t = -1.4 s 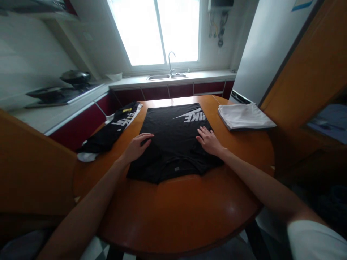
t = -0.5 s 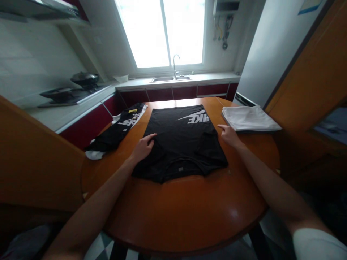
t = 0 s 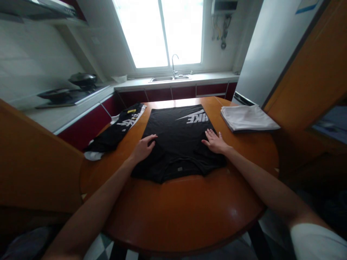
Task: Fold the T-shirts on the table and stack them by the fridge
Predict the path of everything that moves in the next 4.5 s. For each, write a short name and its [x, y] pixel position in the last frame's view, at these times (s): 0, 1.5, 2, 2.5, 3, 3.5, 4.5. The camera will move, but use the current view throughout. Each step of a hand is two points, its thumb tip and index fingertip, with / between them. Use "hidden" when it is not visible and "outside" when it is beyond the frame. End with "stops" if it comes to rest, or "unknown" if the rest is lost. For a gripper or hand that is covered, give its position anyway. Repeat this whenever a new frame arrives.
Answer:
left hand: [155, 142]/[158, 137] [163, 147]/[155, 139] [163, 147]/[155, 139] [161, 144]/[156, 137] [162, 146]/[155, 139] [163, 147]/[164, 140] [164, 149]/[167, 147]

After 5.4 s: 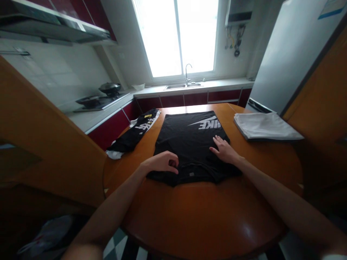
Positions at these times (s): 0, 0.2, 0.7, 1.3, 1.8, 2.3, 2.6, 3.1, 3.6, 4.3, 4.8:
black Nike T-shirt: [191, 147] [191, 147] [191, 147] [191, 147] [191, 146] [191, 144] [191, 143] [192, 142] [192, 142] [192, 138] [191, 135]
left hand: [179, 174]/[176, 169] [178, 175]/[175, 171] [176, 189]/[173, 180] [173, 191]/[174, 180] [168, 191]/[170, 181] [167, 172]/[170, 173] [171, 159]/[173, 161] [166, 170]/[175, 152] [152, 170]/[152, 165] [159, 145]/[158, 144] [160, 138]/[158, 137]
right hand: [210, 148]/[212, 138] [212, 148]/[208, 144] [218, 177]/[219, 176] [221, 184]/[221, 178] [224, 185]/[221, 179] [225, 173]/[222, 175] [219, 158]/[218, 161] [222, 167]/[217, 157] [233, 163]/[232, 159] [224, 138]/[224, 137] [223, 130]/[222, 129]

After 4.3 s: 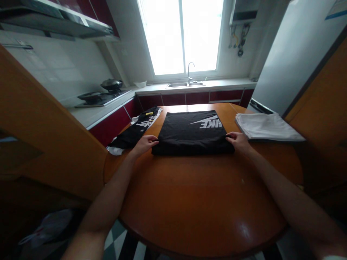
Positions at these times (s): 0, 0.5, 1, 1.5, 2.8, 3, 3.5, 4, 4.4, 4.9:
black Nike T-shirt: [192, 136] [192, 133] [192, 130] [192, 129] [192, 129] [192, 128] [192, 130] [192, 147] stops
left hand: [160, 142]/[159, 141] [161, 135]/[159, 134] [167, 127]/[164, 126] [162, 125]/[159, 126] [165, 143]/[167, 138] [160, 146]/[165, 141] [159, 145]/[163, 146] [150, 175]/[155, 173] [191, 157]/[190, 148] [190, 157]/[189, 147]
right hand: [225, 138]/[225, 137] [224, 130]/[223, 129] [218, 124]/[219, 123] [220, 123]/[221, 122] [221, 138]/[219, 135] [222, 142]/[219, 140] [229, 143]/[224, 144] [239, 171]/[235, 171] [202, 153]/[202, 144] [197, 156]/[200, 144]

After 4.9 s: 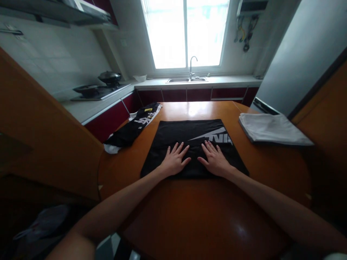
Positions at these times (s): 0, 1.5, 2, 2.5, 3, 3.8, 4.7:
black Nike T-shirt: [193, 148] [193, 148] [193, 148] [193, 148] [193, 149] [194, 166] [192, 159]
left hand: [190, 159]/[190, 147] [171, 153]/[170, 144] [180, 165]/[184, 152] [144, 181]/[155, 169] [142, 178]/[149, 175] [118, 178]/[125, 173] [153, 141]/[155, 143]
right hand: [198, 158]/[201, 145] [215, 152]/[216, 142] [211, 154]/[208, 144] [241, 174]/[234, 165] [245, 175]/[238, 174] [271, 167]/[268, 168] [225, 137]/[224, 138]

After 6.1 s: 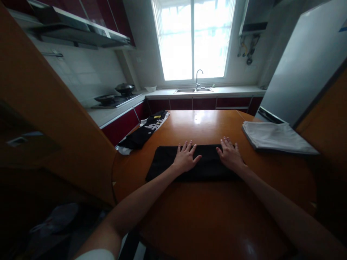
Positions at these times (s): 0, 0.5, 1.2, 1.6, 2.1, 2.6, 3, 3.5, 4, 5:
left hand: [202, 157]/[197, 145] [205, 163]/[203, 152] [181, 154]/[176, 144] unknown
right hand: [217, 148]/[220, 140] [205, 162]/[205, 152] [205, 162]/[205, 152] [205, 159]/[205, 151] [219, 149]/[225, 143] [209, 155]/[211, 146] stops

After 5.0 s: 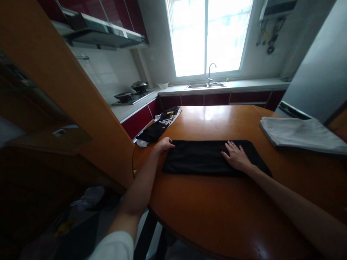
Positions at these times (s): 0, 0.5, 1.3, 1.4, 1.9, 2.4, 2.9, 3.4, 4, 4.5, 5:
black Nike T-shirt: [214, 157] [214, 157] [219, 155] [221, 155] [227, 155] [231, 155] [234, 155] [236, 155] stops
left hand: [175, 148]/[173, 146] [174, 144]/[172, 140] [191, 145]/[190, 132] [196, 147]/[195, 134] [207, 155]/[207, 139] [206, 152]/[209, 142] [213, 156]/[219, 152] [223, 172]/[231, 160] unknown
right hand: [222, 152]/[225, 144] [222, 152]/[225, 144] [207, 162]/[203, 160] [203, 165]/[199, 160] [206, 157]/[208, 157] [212, 156]/[213, 152] [237, 149]/[232, 142] [249, 147]/[244, 140] [251, 146]/[247, 140] [253, 150]/[250, 144] [237, 143]/[239, 136]

